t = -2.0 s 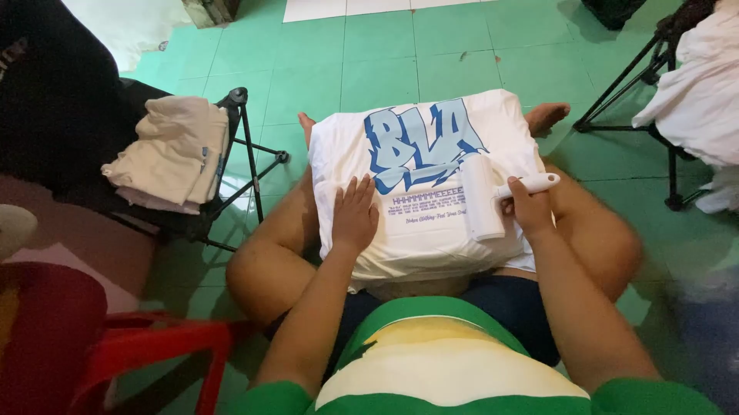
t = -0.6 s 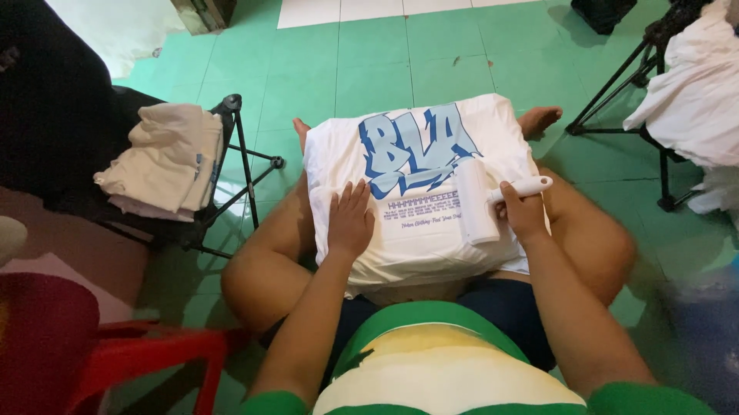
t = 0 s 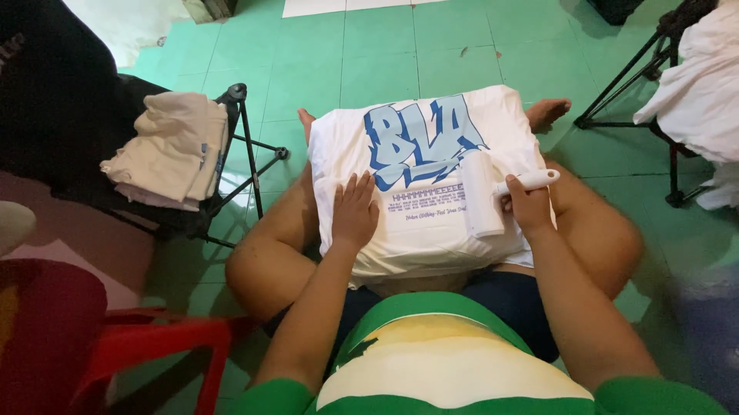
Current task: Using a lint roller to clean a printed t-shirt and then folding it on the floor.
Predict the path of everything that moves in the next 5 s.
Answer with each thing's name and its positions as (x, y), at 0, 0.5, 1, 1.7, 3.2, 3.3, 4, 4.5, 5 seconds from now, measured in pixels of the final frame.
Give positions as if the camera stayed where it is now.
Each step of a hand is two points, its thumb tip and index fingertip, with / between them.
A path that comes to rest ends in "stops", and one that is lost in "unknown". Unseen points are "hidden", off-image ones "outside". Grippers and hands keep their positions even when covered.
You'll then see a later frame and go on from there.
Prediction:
white lint roller: (494, 191) (493, 192) (493, 190) (447, 196) (497, 182) (474, 181) (470, 186) stops
right hand: (512, 178)/(511, 190) (512, 178)/(511, 189) (514, 170)/(507, 186) (457, 183)/(457, 190) (504, 170)/(510, 178) (479, 167)/(486, 173) (482, 173)/(485, 181) (481, 167)/(481, 174) (477, 172)/(484, 173)

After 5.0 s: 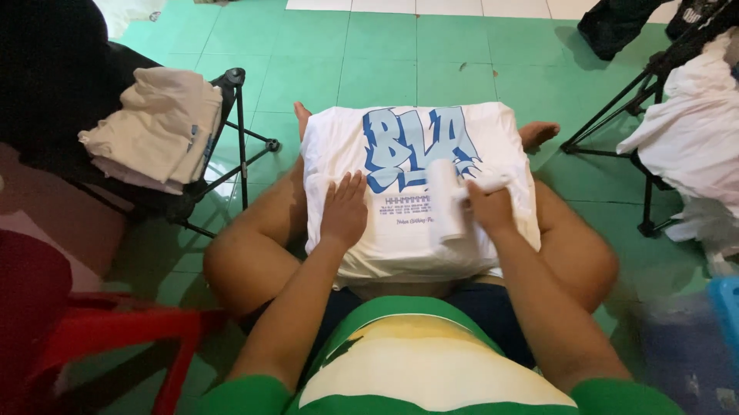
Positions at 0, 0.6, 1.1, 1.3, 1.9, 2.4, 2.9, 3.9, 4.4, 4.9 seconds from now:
white lint roller: (456, 197) (472, 199) stops
right hand: (469, 184)/(475, 186) (485, 186)/(493, 185) (492, 185)/(493, 188) (493, 183)/(494, 188) (493, 183)/(493, 190) (494, 184)/(490, 192) (490, 185)/(495, 187) (494, 185)/(494, 192) (491, 187)/(495, 197) (493, 188)/(498, 192)

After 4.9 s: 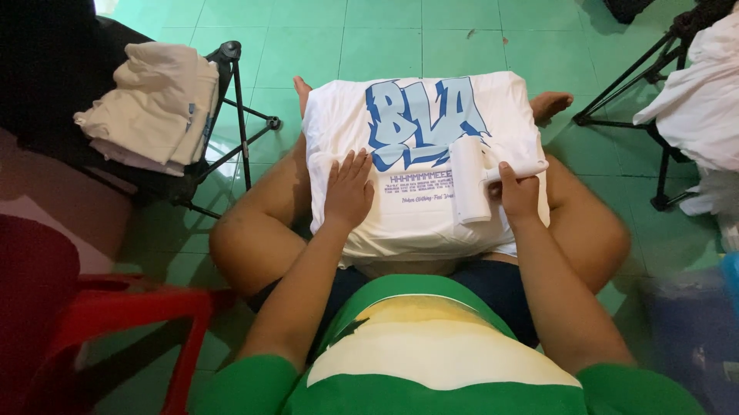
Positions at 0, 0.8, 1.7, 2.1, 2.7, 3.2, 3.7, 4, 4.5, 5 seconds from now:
white lint roller: (482, 178) (435, 171) (478, 176) (483, 186) (559, 134) (563, 132) (582, 165) (566, 168) (566, 171) (575, 174)
left hand: (370, 181)/(371, 158) (366, 179)/(367, 157) (367, 180)/(366, 158) (368, 179)/(367, 157) (354, 158)/(353, 153) (348, 162)/(345, 158) (344, 205)/(342, 194) (352, 201)/(349, 195) (345, 218)/(346, 218) (356, 238)/(346, 230)
right hand: (502, 165)/(507, 168) (456, 159)/(453, 169) (498, 161)/(494, 174) (508, 152)/(495, 154) (490, 154)/(492, 145) (492, 166)/(484, 149) (505, 191)/(497, 170) (490, 201)/(490, 183) (504, 214)/(494, 204) (510, 218)/(501, 203)

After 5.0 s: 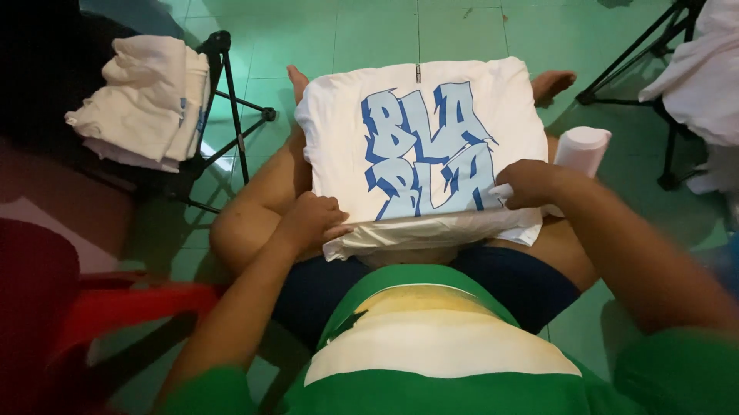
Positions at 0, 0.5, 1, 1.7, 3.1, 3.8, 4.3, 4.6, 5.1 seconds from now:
white lint roller: (575, 156) (573, 153) (390, 122) (495, 109) (426, 128) (501, 137) (394, 148) (475, 137) (439, 126)
left hand: (352, 228)/(342, 220) (388, 166)/(374, 136) (355, 143)/(347, 127) (351, 142)/(344, 123) stops
right hand: (508, 203)/(499, 188) (542, 141)/(583, 140) (423, 91)/(406, 121) (513, 93)/(514, 98) (445, 111)/(446, 117) (517, 116)/(528, 123) (405, 129)/(413, 132) (489, 122)/(501, 127) (462, 102)/(463, 107)

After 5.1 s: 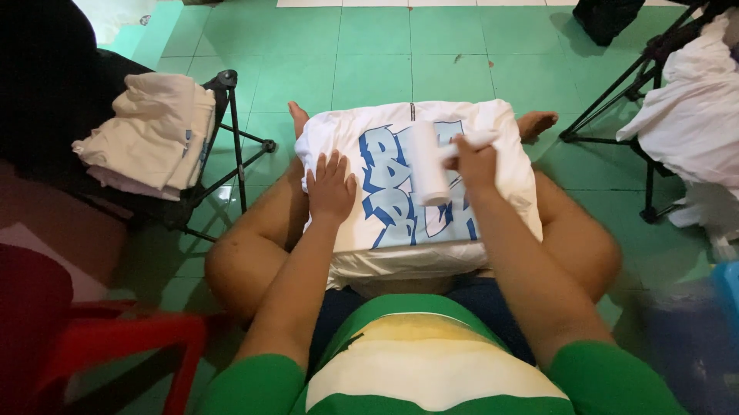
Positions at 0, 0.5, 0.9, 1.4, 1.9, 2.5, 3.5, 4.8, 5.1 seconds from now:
white lint roller: (436, 159) (450, 176) (488, 169) (489, 171) (489, 170) (455, 161) (472, 176) (486, 173) (424, 170)
right hand: (458, 138)/(458, 142) (459, 161)/(465, 167) (503, 156)/(513, 162) (510, 155)/(511, 165) (508, 155)/(513, 163) (476, 148)/(477, 151) (488, 163)/(492, 167) (503, 158)/(508, 164) (441, 156)/(446, 158)

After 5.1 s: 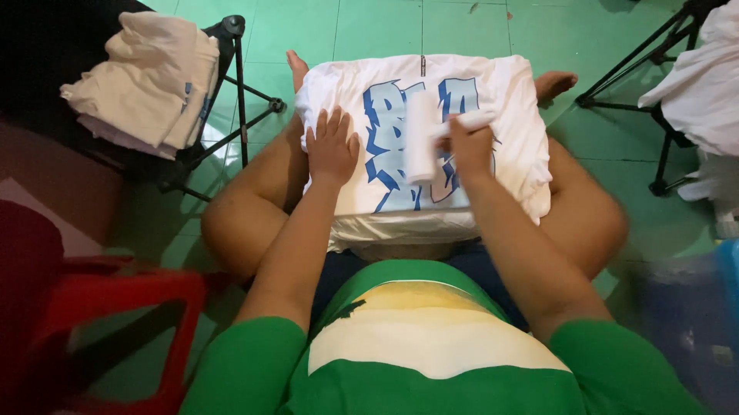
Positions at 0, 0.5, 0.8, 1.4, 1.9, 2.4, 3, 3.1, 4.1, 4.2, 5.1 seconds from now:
white lint roller: (432, 134) (485, 151) (517, 153) stops
right hand: (451, 118)/(457, 121) (499, 136)/(509, 138) (532, 141)/(547, 150) (543, 140)/(546, 147) (543, 140)/(538, 153) stops

